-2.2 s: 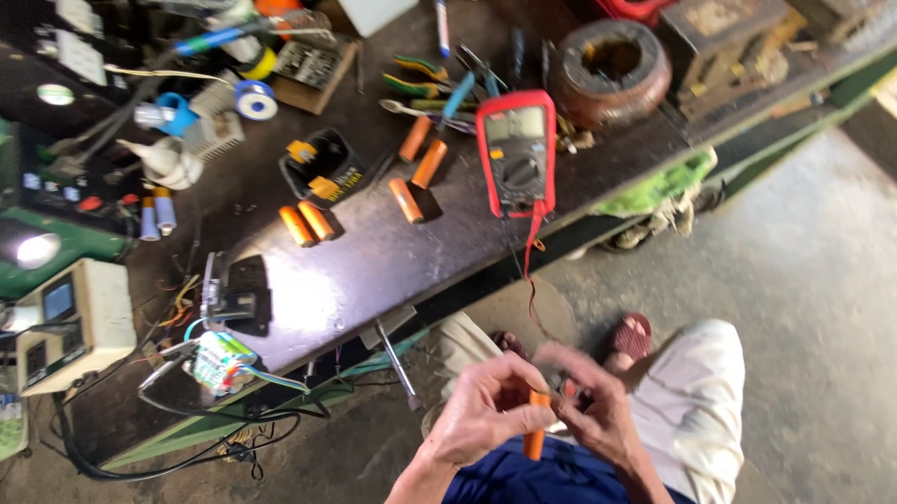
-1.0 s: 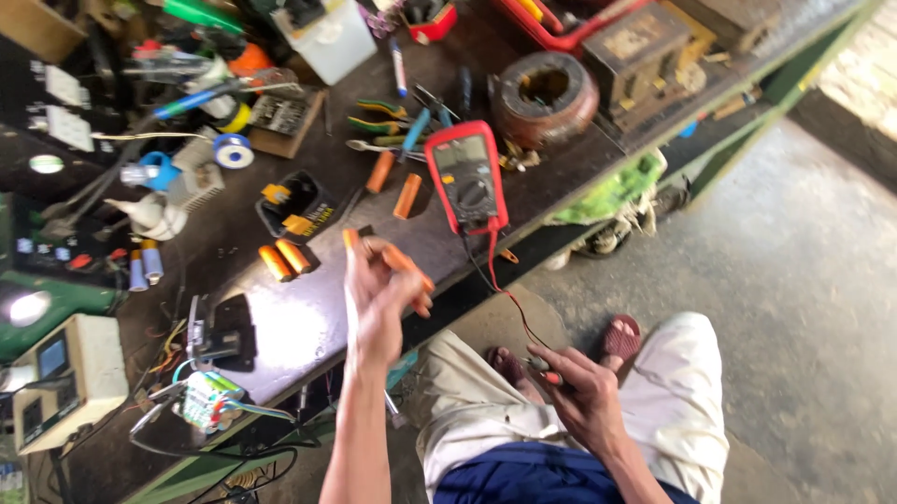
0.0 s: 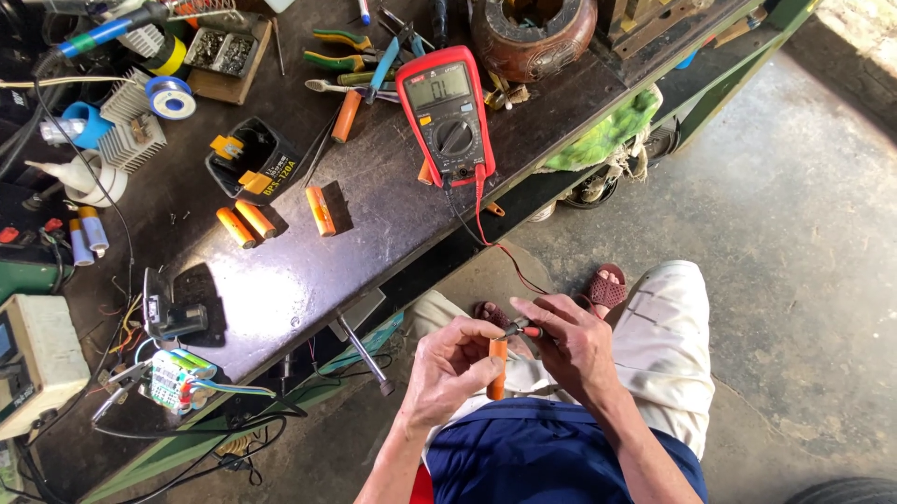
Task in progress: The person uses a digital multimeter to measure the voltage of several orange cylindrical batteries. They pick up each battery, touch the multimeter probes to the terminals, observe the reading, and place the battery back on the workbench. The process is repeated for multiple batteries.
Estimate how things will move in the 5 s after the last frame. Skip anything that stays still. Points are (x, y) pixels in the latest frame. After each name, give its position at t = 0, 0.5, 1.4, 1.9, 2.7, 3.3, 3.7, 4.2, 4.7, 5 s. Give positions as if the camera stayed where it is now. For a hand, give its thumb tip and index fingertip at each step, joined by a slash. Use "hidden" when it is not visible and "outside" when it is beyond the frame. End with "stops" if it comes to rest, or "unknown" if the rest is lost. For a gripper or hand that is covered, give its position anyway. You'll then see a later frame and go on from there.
orange cylindrical battery: (320, 210) (320, 210) (320, 210) (320, 210) (320, 210) (320, 210) (320, 210) (320, 210) (309, 183) (294, 193)
orange cylindrical battery: (496, 368) (472, 324) (480, 347) (484, 343) (477, 349) (453, 312) (453, 339) hidden hidden hidden
left hand: (501, 361)/(503, 341) (470, 315)/(457, 300) (475, 336)/(477, 305) (475, 346)/(496, 321) (477, 343)/(481, 323) (448, 305)/(441, 289) (466, 323)/(457, 316) (322, 221)/(311, 210) (327, 197)/(315, 179) (210, 216)/(169, 198)
right hand: (523, 326)/(516, 303) (506, 362)/(495, 329) (507, 351)/(504, 332) (547, 323)/(521, 299) (505, 329)/(505, 282) (496, 349)/(478, 319) (497, 363)/(498, 315) (491, 335)/(493, 348) (507, 331)/(502, 332) (522, 329)/(515, 324)

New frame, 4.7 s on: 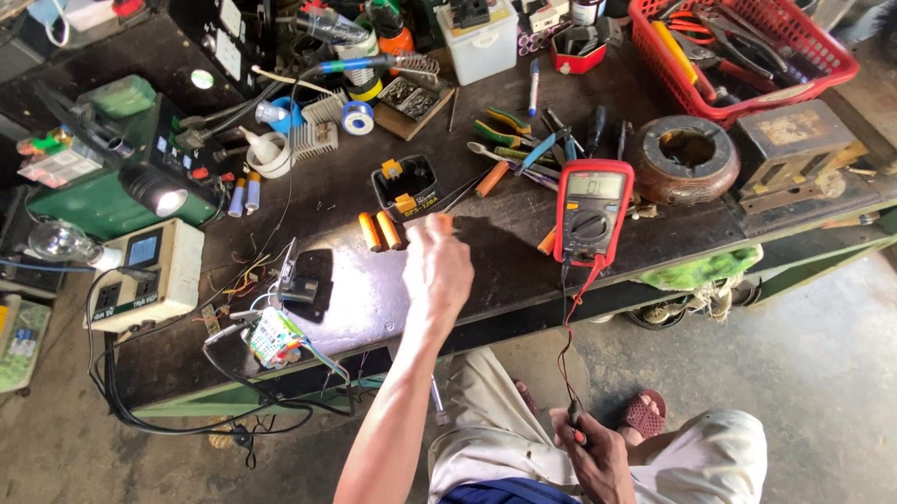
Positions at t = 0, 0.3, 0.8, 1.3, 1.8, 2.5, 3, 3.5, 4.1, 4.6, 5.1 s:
orange cylindrical battery: (442, 224) (427, 228) (401, 235) (375, 242) stops
orange cylindrical battery: (370, 231) (370, 231) (376, 223) (401, 242) (554, 418) (544, 414) (537, 398) (537, 412) (538, 417) (543, 415) (544, 425)
left hand: (452, 241)/(445, 222) (352, 221)/(327, 196) (374, 235)/(369, 211) (422, 261)/(413, 264) (544, 415)/(553, 389) (541, 415)/(536, 388) (531, 395)/(523, 373) (533, 408)/(528, 387) (536, 417)/(517, 427) (543, 422)/(563, 406) (550, 425)/(555, 405)
right hand: (559, 421)/(550, 421) (571, 425)/(562, 418) (571, 427)/(563, 422) (576, 429)/(572, 408) (588, 418)/(588, 384) (579, 428)/(602, 380) (561, 442)/(562, 412) (576, 460)/(579, 414) (609, 443)/(583, 400) (617, 440)/(594, 396) (610, 429)/(575, 385)

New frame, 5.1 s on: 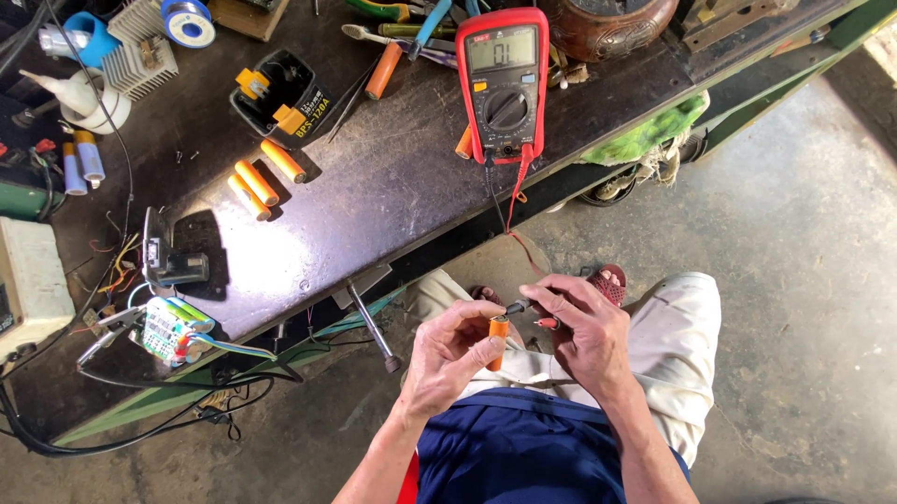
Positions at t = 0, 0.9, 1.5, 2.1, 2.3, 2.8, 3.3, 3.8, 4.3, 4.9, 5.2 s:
orange cylindrical battery: (496, 343) (477, 323) (480, 304) (492, 369) (413, 272) (247, 157) (273, 167) stops
orange cylindrical battery: (283, 161) (283, 161) (283, 161) (283, 161) (283, 161) (283, 161) (271, 159) (481, 291) (501, 323) (512, 352) (504, 332)
left hand: (502, 341)/(505, 318) (481, 309)/(478, 295) (477, 287)/(470, 277) (511, 371)/(511, 343) (415, 285)/(422, 263) (259, 150)/(243, 138) (309, 163)/(271, 147) (492, 296)/(499, 288) (516, 339)/(509, 291) (524, 361)/(516, 331) (511, 331)/(501, 306)
right hand: (568, 322)/(525, 290) (546, 332)/(534, 296) (506, 348)/(502, 316) (523, 350)/(555, 352) (495, 346)/(487, 339) (514, 330)/(534, 350) (520, 333)/(513, 317) (547, 307)/(546, 279) (543, 304)/(537, 280) (555, 307)/(531, 283) (539, 317)/(554, 270)

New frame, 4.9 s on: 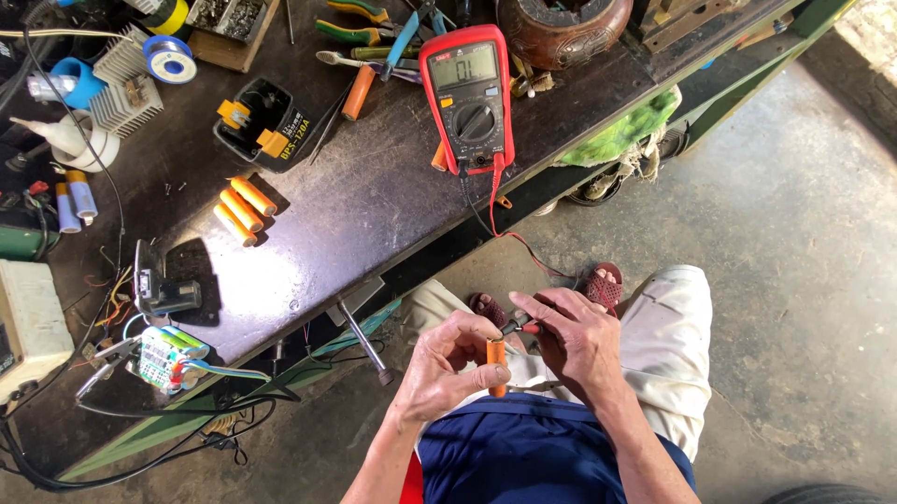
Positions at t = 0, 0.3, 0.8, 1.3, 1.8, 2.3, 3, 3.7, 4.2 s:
orange cylindrical battery: (496, 367) (489, 346) (479, 319) (473, 344) (477, 334) (476, 325) (474, 326) (461, 307) (470, 354)
left hand: (509, 375)/(499, 345) (495, 346)/(484, 321) (480, 313)/(465, 296) (476, 338)/(468, 320) (484, 347)/(455, 341) (485, 332)/(489, 313) (489, 323)/(474, 299) (455, 294)/(445, 286) (490, 345)/(477, 331)
right hand: (542, 316)/(514, 295) (524, 328)/(535, 280) (510, 359)/(508, 327) (515, 365)/(525, 322) (542, 331)/(522, 298) (554, 313)/(519, 282) (506, 324)/(514, 266) (496, 345)/(489, 315) (508, 370)/(524, 318)

